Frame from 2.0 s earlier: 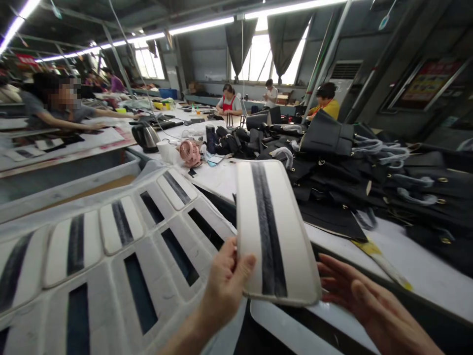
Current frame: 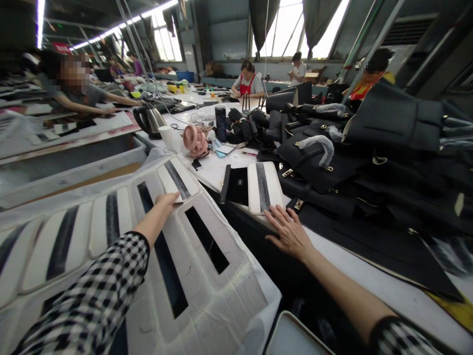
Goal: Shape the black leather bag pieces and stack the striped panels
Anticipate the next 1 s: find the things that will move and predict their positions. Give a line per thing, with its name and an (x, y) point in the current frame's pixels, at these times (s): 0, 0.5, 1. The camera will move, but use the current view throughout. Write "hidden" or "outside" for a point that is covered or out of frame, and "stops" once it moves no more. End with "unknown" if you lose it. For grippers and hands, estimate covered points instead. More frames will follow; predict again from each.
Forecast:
white striped panel with black flap: hidden (94, 119) (256, 164)

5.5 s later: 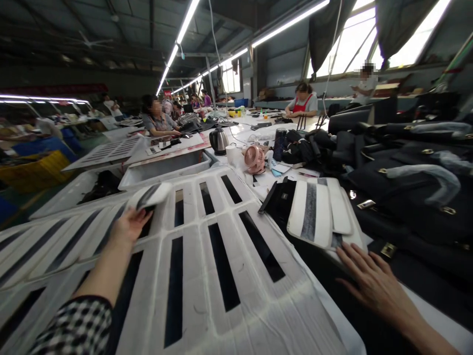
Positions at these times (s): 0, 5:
white striped panel with black flap: (148, 197) (317, 214)

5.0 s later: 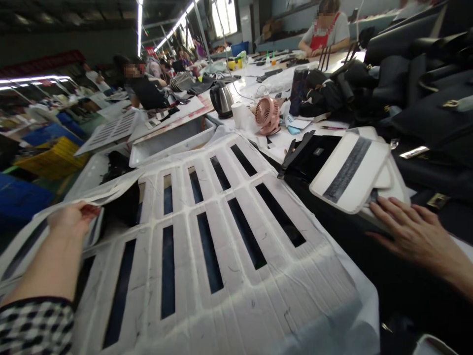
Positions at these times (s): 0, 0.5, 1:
white striped panel with black flap: hidden (91, 174) (238, 82)

